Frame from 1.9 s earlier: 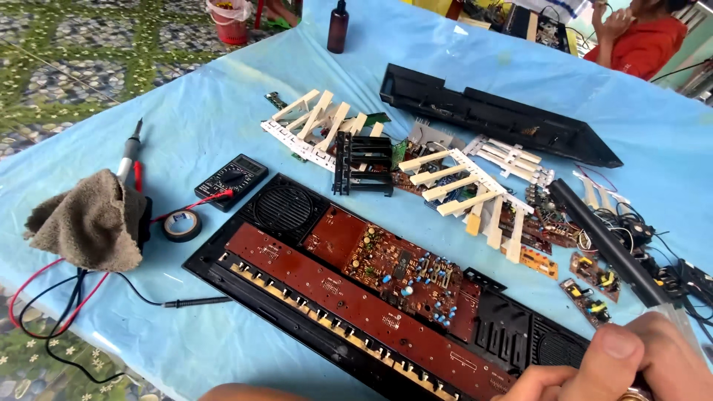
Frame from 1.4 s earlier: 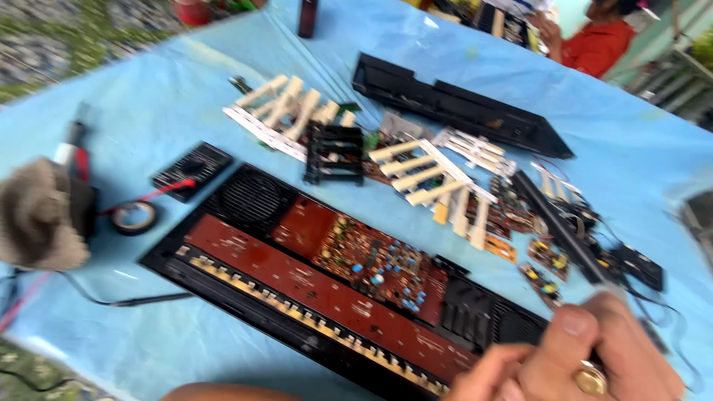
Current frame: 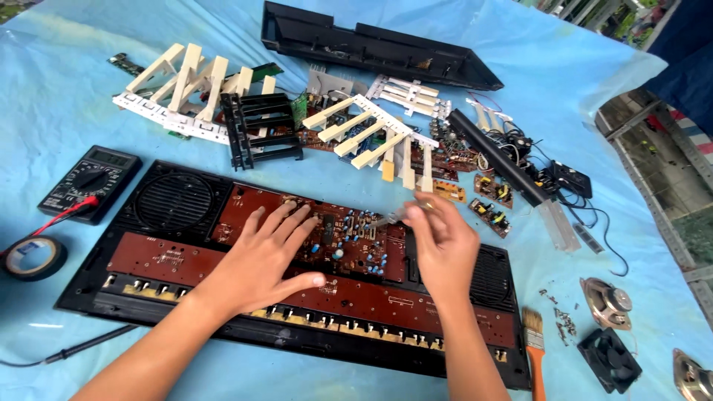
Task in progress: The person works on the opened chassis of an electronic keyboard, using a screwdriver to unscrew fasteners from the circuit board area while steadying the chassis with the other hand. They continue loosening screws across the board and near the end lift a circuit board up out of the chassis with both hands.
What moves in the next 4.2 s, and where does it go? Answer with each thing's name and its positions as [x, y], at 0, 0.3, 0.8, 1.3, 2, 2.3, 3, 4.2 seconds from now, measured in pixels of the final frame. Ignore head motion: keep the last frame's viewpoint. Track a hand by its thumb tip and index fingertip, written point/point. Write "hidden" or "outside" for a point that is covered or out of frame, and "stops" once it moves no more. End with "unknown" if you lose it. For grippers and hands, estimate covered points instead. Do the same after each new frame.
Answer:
clear-handled screwdriver with brass cap: [399, 214] [462, 249] [450, 250] [440, 242] [429, 242] [426, 244] [435, 248] [434, 258]
left hand: [327, 285]/[314, 226] [340, 292]/[336, 250] [343, 296]/[346, 267] [344, 289]/[341, 273] stops
right hand: [414, 213]/[417, 197] [467, 248]/[473, 236] [458, 253]/[463, 236] [449, 249]/[452, 234] [432, 246]/[432, 235] [426, 249]/[430, 239] [444, 249]/[441, 238] [443, 255]/[457, 242]

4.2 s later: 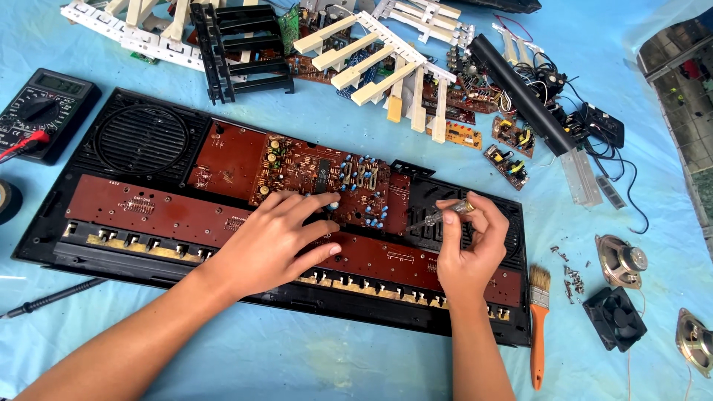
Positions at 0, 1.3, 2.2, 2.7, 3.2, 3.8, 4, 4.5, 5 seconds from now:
clear-handled screwdriver with brass cap: [441, 215] [443, 210] [432, 212] [434, 221] [434, 219] [437, 220] [442, 219] [427, 217] [418, 219]
left hand: [338, 249]/[333, 234] [338, 248]/[333, 234] [338, 247]/[334, 233] [338, 248]/[333, 232] [352, 281]/[338, 265] [351, 271]/[332, 247] [352, 271]/[335, 247] [350, 271]/[332, 255] [349, 280]/[332, 271]
right hand: [452, 212]/[470, 197] [457, 210]/[470, 192] [439, 215]/[461, 190] [429, 217]/[455, 200] [423, 221]/[439, 218] [429, 221]/[440, 216] [432, 222]/[442, 214] [432, 221]/[445, 196] [421, 222]/[419, 209]

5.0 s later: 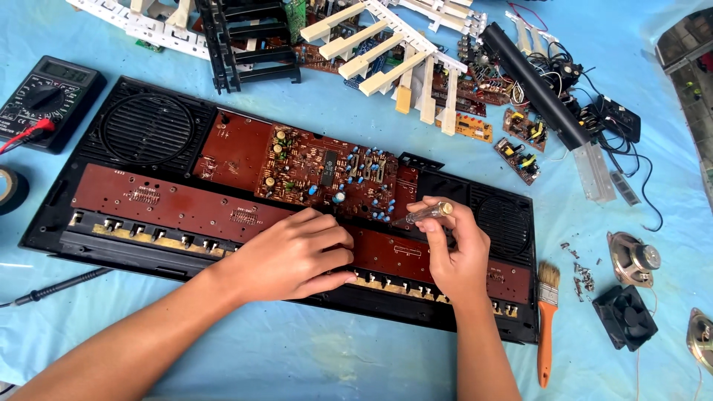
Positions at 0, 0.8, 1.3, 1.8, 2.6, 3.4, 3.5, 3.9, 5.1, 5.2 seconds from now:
clear-handled screwdriver with brass cap: [426, 214] [433, 216] [430, 217] [443, 225] [430, 225] [440, 222] [433, 223] [442, 225] [450, 220] [445, 214]
right hand: [429, 217]/[427, 204] [436, 215]/[440, 204] [429, 221]/[430, 212] [424, 225]/[446, 225] [418, 223]/[423, 223] [425, 222]/[434, 221] [422, 222]/[427, 218] [423, 224]/[438, 223] [435, 219]/[445, 221] [431, 218]/[437, 218]

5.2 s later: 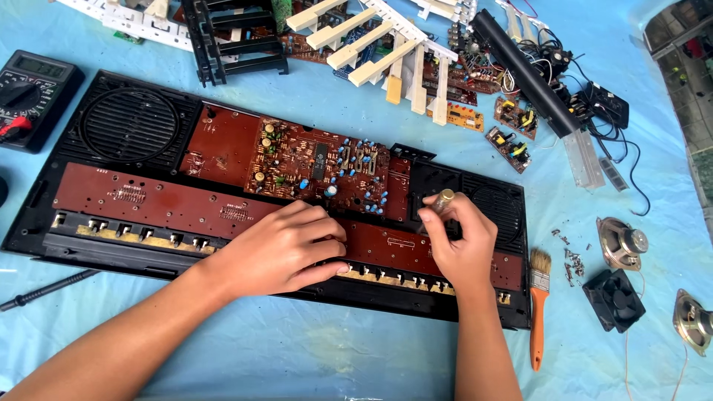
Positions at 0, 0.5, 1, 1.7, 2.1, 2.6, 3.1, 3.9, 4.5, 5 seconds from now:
clear-handled screwdriver with brass cap: [438, 205] [434, 217] [448, 208] [445, 212] [439, 218] [434, 211] [464, 207] [452, 205] [436, 213] [421, 218]
right hand: [424, 209]/[430, 209] [417, 214]/[427, 212] [433, 206]/[442, 210] [428, 207]/[449, 214] [415, 211]/[435, 212] [424, 206]/[420, 206] [454, 199]/[450, 211] [439, 199]/[437, 201] [418, 207]/[419, 212] [403, 215]/[405, 219]

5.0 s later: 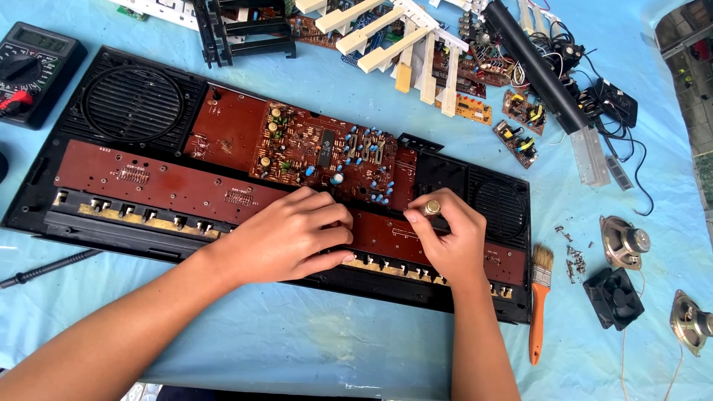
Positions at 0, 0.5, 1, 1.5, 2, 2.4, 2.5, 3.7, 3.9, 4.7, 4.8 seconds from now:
clear-handled screwdriver with brass cap: [428, 209] [430, 200] [430, 201] [425, 204] [431, 207] [427, 193] [427, 192] [406, 203] [406, 202] [427, 192] [428, 191]
right hand: [410, 206]/[412, 209] [414, 201]/[411, 202] [411, 202]/[411, 203] [409, 203]/[409, 205] [410, 200]/[421, 203] [418, 196]/[419, 185] [418, 196]/[418, 186] [399, 208]/[405, 208] [400, 208]/[405, 209] [417, 196]/[412, 199] [419, 196]/[413, 193]

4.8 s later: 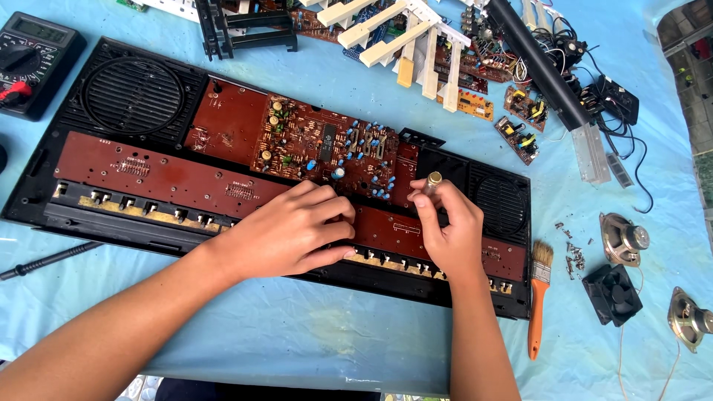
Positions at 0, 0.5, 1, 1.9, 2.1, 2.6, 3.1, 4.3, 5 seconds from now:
clear-handled screwdriver with brass cap: [429, 186] [420, 190] [418, 192] [420, 180] [435, 184] [453, 188] [451, 186] [444, 191] [440, 196]
right hand: [420, 191]/[414, 188] [411, 196]/[410, 193] [410, 197]/[409, 195] [417, 192]/[417, 181] [429, 192]/[440, 190] [450, 185]/[453, 176] [458, 184]/[470, 163] [468, 185]/[480, 170] [466, 194]/[470, 177]

